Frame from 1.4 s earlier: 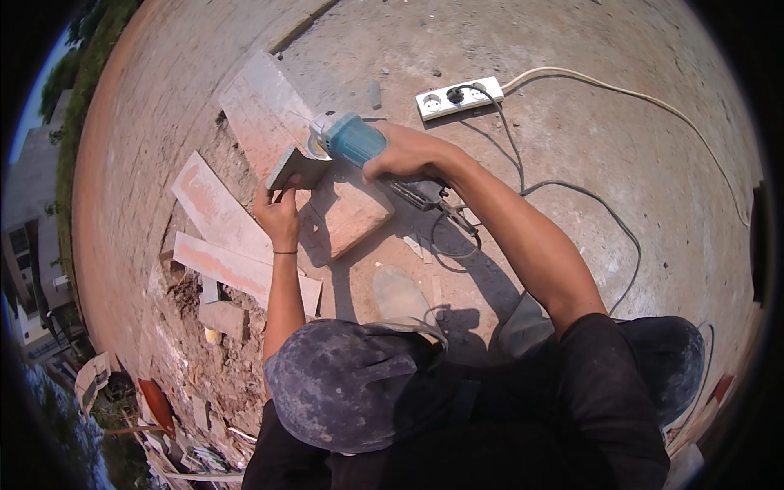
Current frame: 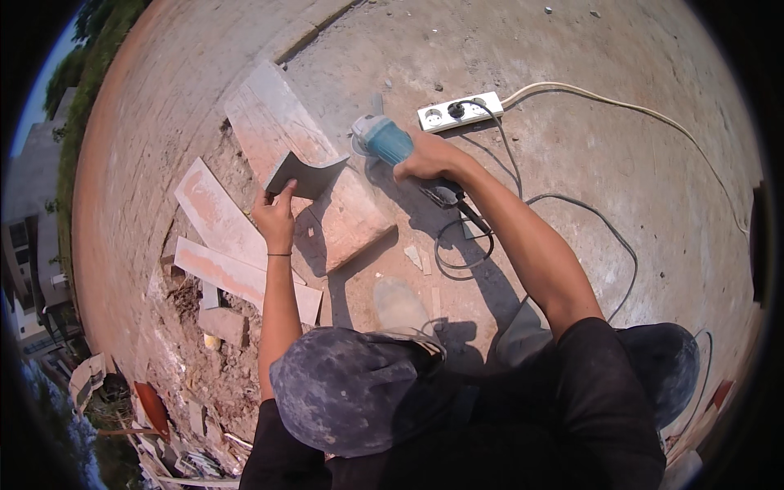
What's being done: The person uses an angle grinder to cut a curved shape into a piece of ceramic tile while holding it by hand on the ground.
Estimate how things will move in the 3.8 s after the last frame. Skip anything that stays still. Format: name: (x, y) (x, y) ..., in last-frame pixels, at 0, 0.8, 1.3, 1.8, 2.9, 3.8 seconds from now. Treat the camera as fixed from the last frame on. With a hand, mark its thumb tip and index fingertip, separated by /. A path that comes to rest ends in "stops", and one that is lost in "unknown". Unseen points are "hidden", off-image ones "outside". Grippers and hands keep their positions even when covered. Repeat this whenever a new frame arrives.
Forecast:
teal angle grinder: (393, 146) (392, 119) (389, 112) (388, 111) (388, 71) (391, 65)
grey tile piece with curved cut: (304, 176) (299, 171) (299, 171) (299, 171) (293, 164) (267, 161)
left hand: (291, 180)/(285, 175) (402, 202)/(381, 178) (433, 202)/(384, 162) (431, 194)/(412, 167) (344, 177)/(327, 157) (247, 155)/(249, 145)
right hand: (397, 178)/(410, 142) (387, 151)/(404, 113) (381, 144)/(406, 106) (381, 141)/(404, 103) (387, 98)/(409, 83) (389, 83)/(412, 56)

